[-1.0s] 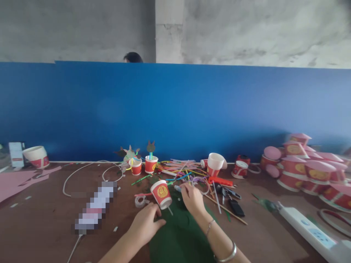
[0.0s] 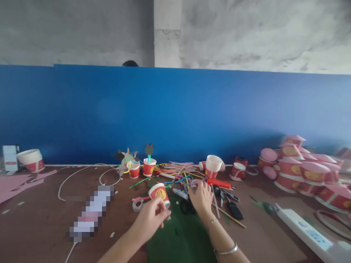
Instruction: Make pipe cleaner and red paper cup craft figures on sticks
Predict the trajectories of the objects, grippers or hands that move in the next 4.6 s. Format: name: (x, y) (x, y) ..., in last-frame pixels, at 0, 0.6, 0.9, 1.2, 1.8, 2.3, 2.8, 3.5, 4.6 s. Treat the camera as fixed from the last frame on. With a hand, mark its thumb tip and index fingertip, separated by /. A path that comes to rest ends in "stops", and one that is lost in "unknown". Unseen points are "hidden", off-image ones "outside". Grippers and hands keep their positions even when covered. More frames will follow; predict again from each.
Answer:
white tape roll: (196, 186) (181, 175) (175, 174) (175, 178) (176, 177) (176, 180) (175, 183) hidden (199, 189)
left hand: (169, 211)/(164, 213) (171, 178)/(170, 182) (167, 174)/(170, 175) (171, 183)/(174, 175) (173, 183)/(173, 183) (174, 182)/(174, 184) (173, 182)/(174, 185) (164, 171)/(171, 179) (163, 170)/(178, 177)
right hand: (193, 189)/(193, 185) (180, 181)/(178, 181) (174, 180)/(170, 179) (176, 182)/(172, 181) (178, 184)/(172, 185) (178, 184)/(173, 186) (177, 183)/(176, 191) (184, 179)/(182, 183) (170, 186)/(169, 190)

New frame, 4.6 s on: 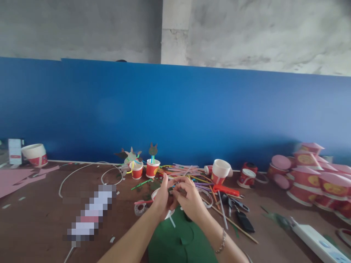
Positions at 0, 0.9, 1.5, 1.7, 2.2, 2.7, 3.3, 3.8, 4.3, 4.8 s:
small white glue bottle: (184, 198) (184, 198) (184, 198) (184, 198) (184, 198) (184, 198) (184, 198) (184, 197) (184, 190) (196, 206)
small green paper cutout: (172, 187) (176, 183) (179, 185) (180, 186) hidden hidden hidden (168, 189) (171, 189) (177, 187)
left hand: (168, 173)/(184, 182) (174, 174)/(180, 178) (181, 181)/(178, 190) (183, 183)/(179, 191) (181, 183)/(178, 189) (179, 185)/(179, 191) (176, 186)/(177, 190) (170, 186)/(172, 189) (171, 187)/(173, 190) (175, 190)/(177, 191)
right hand: (175, 191)/(173, 195) (181, 188)/(177, 186) (181, 181)/(183, 190) (182, 179)/(185, 191) (185, 178)/(185, 184) (184, 185)/(180, 190) (189, 183)/(187, 186) (189, 199)/(188, 196) (188, 191)/(186, 191) (181, 183)/(182, 193)

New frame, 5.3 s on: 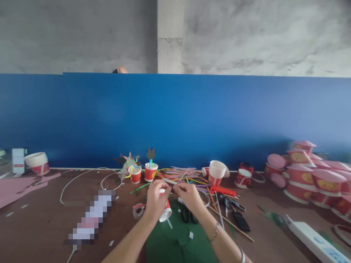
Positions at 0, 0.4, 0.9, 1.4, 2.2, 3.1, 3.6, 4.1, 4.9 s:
red paper cup figure with green cat head: (164, 209) (160, 204) (173, 195) (178, 197) (175, 198) (173, 200) (169, 202) (168, 204) (165, 200)
small green paper cutout: (171, 188) (143, 187) (146, 183) (158, 180) (156, 175) (159, 176) (159, 176) (159, 175) (156, 174)
left hand: (169, 187)/(169, 191) (142, 188)/(141, 191) (145, 185)/(145, 184) (158, 180)/(157, 181) (158, 179)/(155, 181) (161, 178)/(159, 174) (162, 177)/(162, 180) (163, 177)/(163, 180) (162, 176)/(160, 178)
right hand: (174, 186)/(175, 196) (161, 201)/(168, 203) (171, 195)/(174, 193) (173, 199)/(177, 196) (172, 200)/(176, 197) (170, 205)/(176, 198) (167, 210)/(172, 199) (166, 212)/(170, 198) (185, 195)/(182, 200)

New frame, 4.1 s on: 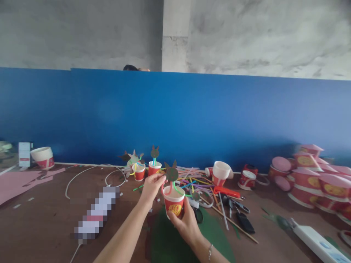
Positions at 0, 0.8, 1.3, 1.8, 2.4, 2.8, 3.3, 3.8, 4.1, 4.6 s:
red paper cup figure with green cat head: (174, 202) (171, 199) (173, 204) (174, 204) (179, 204) (176, 198) (166, 190) (171, 179) (170, 181) (172, 183)
left hand: (167, 176)/(168, 179) (166, 175)/(165, 177) (168, 176)/(168, 178) (170, 177)/(170, 180) (174, 180)/(172, 184) (173, 176)/(173, 175) (155, 169)/(154, 172) (169, 174)/(164, 164) (174, 181)/(166, 163) (176, 183)/(167, 164)
right hand: (170, 211)/(174, 197) (189, 195)/(186, 199) (185, 181)/(182, 187) (182, 179)/(179, 187) (182, 179)/(184, 186) (183, 178)/(180, 178) (171, 198)/(168, 199) (170, 196)/(169, 201) (169, 198)/(170, 205) (171, 202)/(172, 209)

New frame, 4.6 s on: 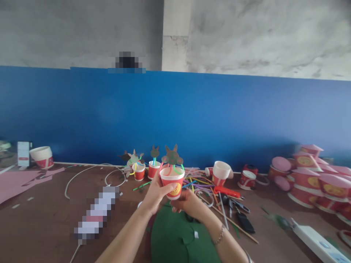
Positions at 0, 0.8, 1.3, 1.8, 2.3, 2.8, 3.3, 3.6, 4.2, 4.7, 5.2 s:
red paper cup figure with green cat head: (173, 183) (174, 188) (179, 200) (180, 202) (177, 193) (165, 181) (164, 180) (164, 180) (169, 183) stops
black-handled scissors: (191, 216) (191, 216) (191, 216) (191, 216) (191, 216) (195, 212) (205, 204) (204, 200) (187, 211) stops
left hand: (176, 183)/(167, 163) (179, 193)/(177, 174) (185, 206)/(186, 185) (186, 208)/(187, 190) (184, 197)/(183, 178) (170, 180)/(167, 171) (169, 179)/(166, 170) (170, 180)/(166, 170) (175, 184)/(172, 173) stops
right hand: (171, 202)/(172, 209) (191, 181)/(188, 185) (182, 186)/(180, 176) (181, 187)/(179, 180) (190, 173)/(183, 174) (199, 215)/(193, 201) (211, 204)/(205, 200) (210, 205)/(200, 199) (187, 220)/(184, 208) (189, 221)/(184, 212) (190, 221)/(184, 217)

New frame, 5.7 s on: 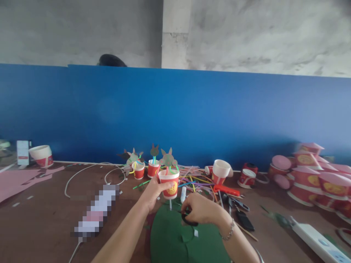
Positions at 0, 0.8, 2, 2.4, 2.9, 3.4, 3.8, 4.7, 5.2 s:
red paper cup figure with green cat head: (169, 183) (170, 184) (175, 189) (177, 192) (178, 201) (173, 200) (170, 202) (175, 207) (175, 206)
black-handled scissors: (185, 212) (185, 212) (200, 216) (197, 216) stops
left hand: (175, 184)/(173, 174) (175, 184)/(175, 174) (180, 194)/(177, 173) (181, 197)/(178, 174) (173, 176)/(175, 172) (170, 175)/(173, 173) (168, 175)/(172, 173) (169, 177)/(171, 177) (172, 178)/(170, 176)
right hand: (190, 221)/(185, 221) (189, 220)/(184, 221) (202, 207)/(198, 202) (193, 174)/(189, 181) (186, 177)/(185, 180) (178, 180)/(180, 188) (177, 180)/(178, 186) (180, 180)/(178, 180) (181, 180)/(180, 179)

